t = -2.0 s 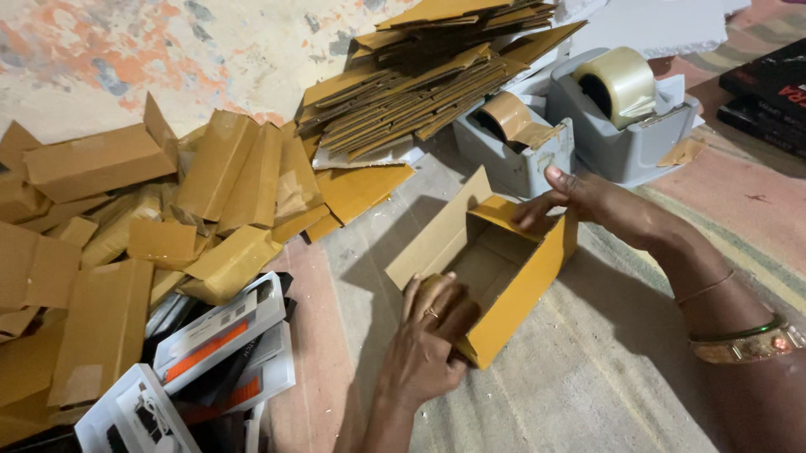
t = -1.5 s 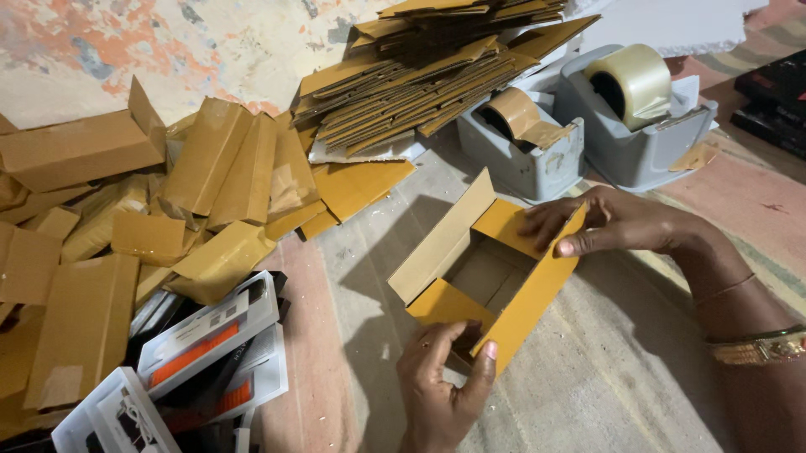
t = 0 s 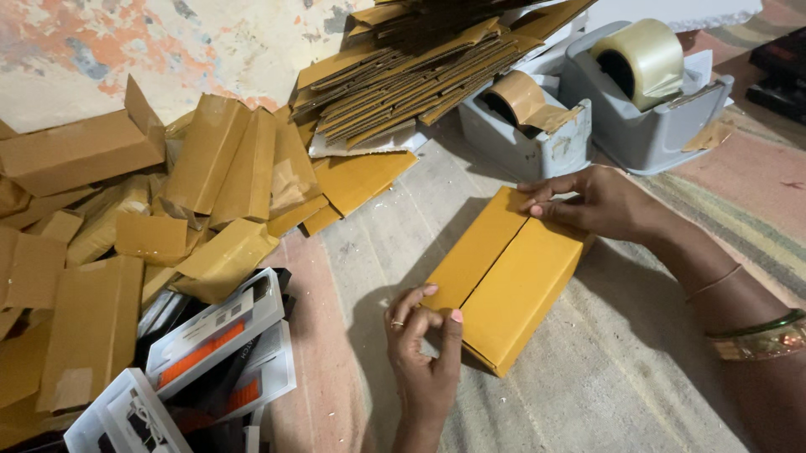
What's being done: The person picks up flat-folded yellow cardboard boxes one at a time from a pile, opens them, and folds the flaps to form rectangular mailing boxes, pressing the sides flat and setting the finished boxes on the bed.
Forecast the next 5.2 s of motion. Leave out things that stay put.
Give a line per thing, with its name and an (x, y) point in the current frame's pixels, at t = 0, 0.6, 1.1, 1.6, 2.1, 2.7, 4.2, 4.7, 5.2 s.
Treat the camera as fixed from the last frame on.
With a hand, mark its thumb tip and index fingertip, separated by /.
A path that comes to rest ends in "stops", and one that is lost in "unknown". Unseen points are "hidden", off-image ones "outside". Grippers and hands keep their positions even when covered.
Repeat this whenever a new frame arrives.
yellow cardboard box: (506, 279) (502, 279) (510, 258) (492, 282) (511, 274) (511, 276) (513, 275) (514, 270) (506, 257)
left hand: (459, 314)/(443, 331) (464, 314)/(448, 309) (582, 318)/(471, 257) (588, 263)/(517, 184) (546, 323)/(458, 244) (544, 336)/(458, 250) (540, 341)/(436, 265) (538, 337)/(433, 269) (504, 318)/(397, 259)
right hand: (533, 212)/(526, 207) (523, 211)/(526, 202) (533, 199)/(522, 182) (534, 205)/(520, 184) (537, 203)/(523, 192) (536, 203)/(527, 198) (538, 204)/(529, 200) (525, 207)/(532, 221) (538, 189)/(525, 187)

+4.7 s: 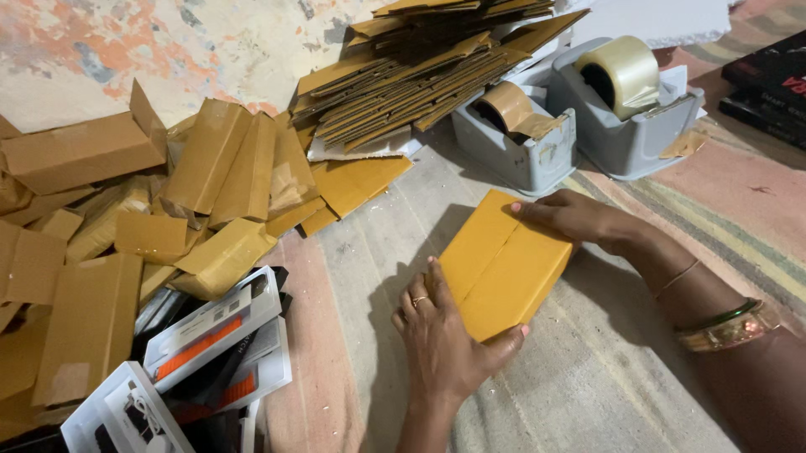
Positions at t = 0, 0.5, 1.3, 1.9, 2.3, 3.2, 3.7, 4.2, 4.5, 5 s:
yellow cardboard box: (502, 267) (494, 253) (477, 258) (529, 275) (497, 241) (481, 247) (475, 252) (489, 245) (482, 249) (474, 252)
left hand: (524, 328)/(426, 265) (492, 310)/(392, 253) (445, 311)/(438, 288) (485, 316)/(502, 302) (499, 351)/(458, 267) (581, 276)/(504, 189) (577, 262)/(507, 171) (510, 310)/(424, 230) (454, 272)/(375, 243) (429, 279)/(418, 258)
right hand: (513, 208)/(520, 222) (525, 190)/(514, 189) (528, 198)/(506, 169) (556, 187)/(538, 186) (535, 185)/(523, 163) (526, 190)/(517, 168) (522, 195)/(510, 169) (519, 197)/(507, 171) (524, 197)/(508, 172) (512, 198)/(513, 174)

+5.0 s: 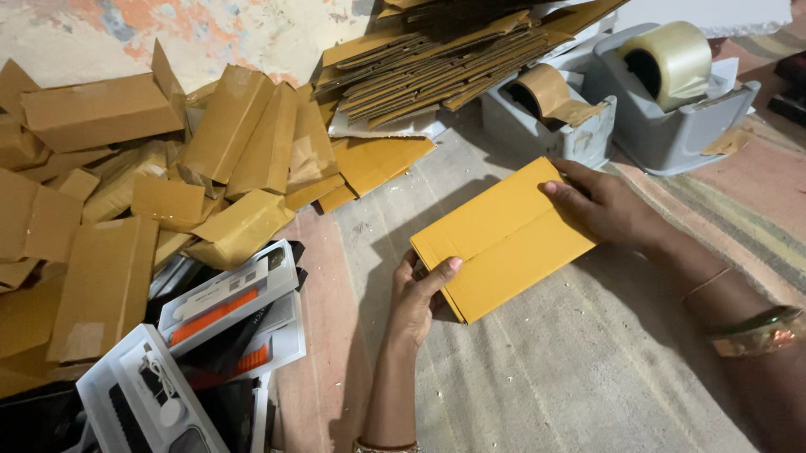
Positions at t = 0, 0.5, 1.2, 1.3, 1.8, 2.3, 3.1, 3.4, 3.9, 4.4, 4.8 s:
left hand: (455, 263)/(441, 242) (449, 259)/(440, 240) (456, 262)/(437, 239) (455, 264)/(437, 238) (429, 239)/(419, 234) (458, 245)/(414, 235) (446, 245)/(405, 232) (446, 243)/(403, 229) (450, 243)/(398, 224) (448, 248)/(421, 230) (449, 249)/(423, 230)
right hand: (547, 185)/(548, 161) (450, 301)/(445, 229) (535, 194)/(551, 149) (545, 185)/(552, 150) (550, 174)/(528, 165) (545, 177)/(531, 165) (554, 174)/(531, 160) (546, 179)/(531, 157) (544, 180)/(532, 159) (547, 177)/(524, 165) (538, 182)/(522, 170)

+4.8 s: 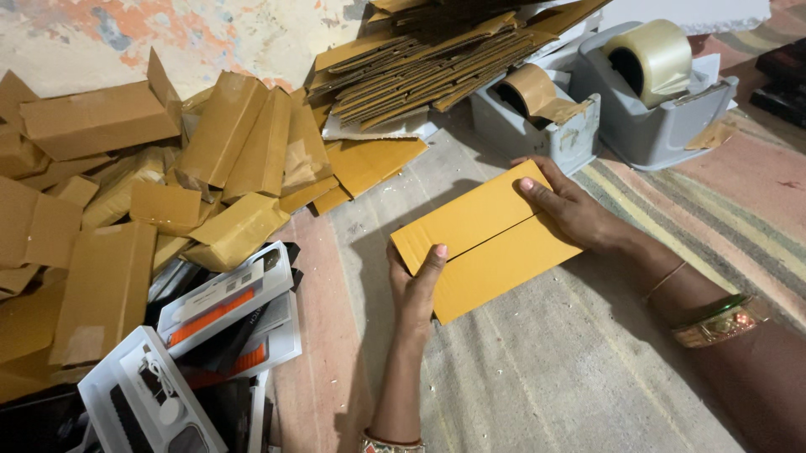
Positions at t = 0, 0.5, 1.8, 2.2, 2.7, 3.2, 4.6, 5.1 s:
left hand: (439, 247)/(415, 230) (429, 245)/(411, 223) (552, 277)/(487, 175) (496, 291)/(407, 217) (436, 269)/(419, 244) (431, 264)/(420, 243) (577, 257)/(535, 148) (529, 287)/(447, 193)
right hand: (524, 180)/(510, 169) (533, 173)/(513, 169) (528, 171)/(501, 173) (527, 178)/(511, 171) (525, 182)/(517, 169) (434, 283)/(417, 236) (542, 157)/(522, 145) (531, 167)/(517, 173)

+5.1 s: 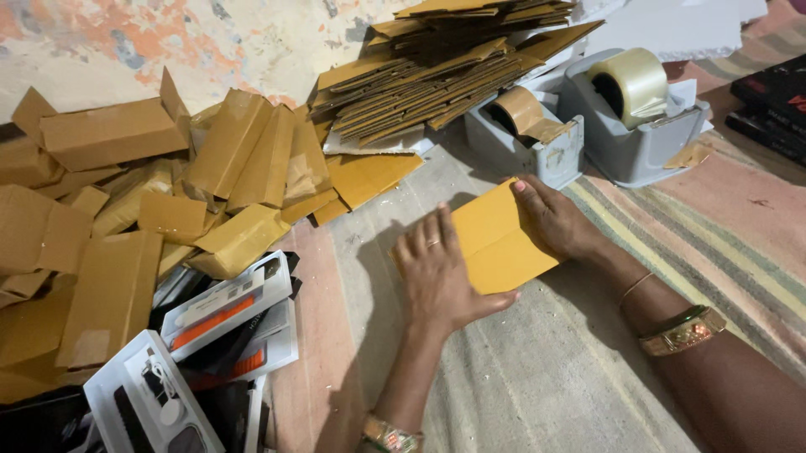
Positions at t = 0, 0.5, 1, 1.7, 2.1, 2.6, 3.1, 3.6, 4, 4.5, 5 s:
yellow cardboard box: (479, 249) (477, 254) (482, 256) (17, 209) (134, 259) stops
yellow cardboard box: hidden hidden hidden hidden hidden (436, 105) (433, 86) (429, 189) (419, 221) (422, 223) (433, 222)
flat-folded yellow cardboard box: hidden hidden hidden hidden hidden hidden hidden (525, 113) (473, 162) stops
left hand: (514, 296)/(438, 207) (417, 256)/(389, 248) (437, 272)/(417, 252) (193, 243)/(225, 237) (406, 145)/(411, 157) (429, 76)/(439, 96) (440, 64)/(442, 66) (421, 221)/(422, 216) (402, 270)/(413, 294) (336, 277)/(330, 285) (345, 281)/(340, 259)
right hand: (517, 183)/(506, 189) (516, 179)/(496, 187) (515, 186)/(495, 191) (529, 182)/(513, 200) (516, 204)/(509, 210) (516, 201)/(511, 208) (517, 203)/(511, 207) (590, 130)/(526, 175) (584, 137)/(580, 138) (511, 206)/(521, 215) (553, 204)/(551, 185)

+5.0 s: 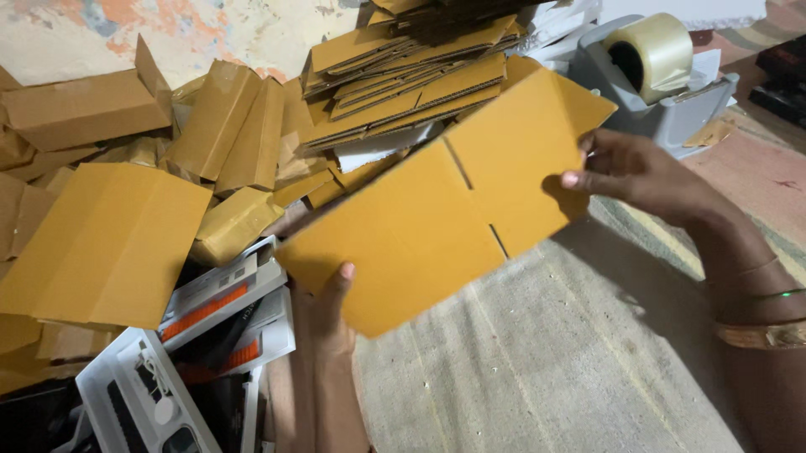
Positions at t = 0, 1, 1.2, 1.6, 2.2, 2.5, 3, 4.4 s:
yellow cardboard box: (441, 204) (540, 247) (539, 248) (531, 252) (530, 251) (525, 252) (522, 258) (540, 271)
left hand: (347, 269)/(340, 244) (467, 332)/(400, 210) (455, 331)/(401, 212) (479, 311)/(472, 253) (468, 294)/(468, 285) (461, 280)/(451, 251) (459, 268)/(395, 222) (437, 266)/(446, 240)
right hand: (571, 183)/(568, 163) (624, 111)/(551, 142) (607, 126)/(577, 147) (558, 211)/(540, 157) (584, 220)/(556, 130) (589, 239)/(563, 118) (611, 166)/(560, 145) (592, 215)/(582, 214)

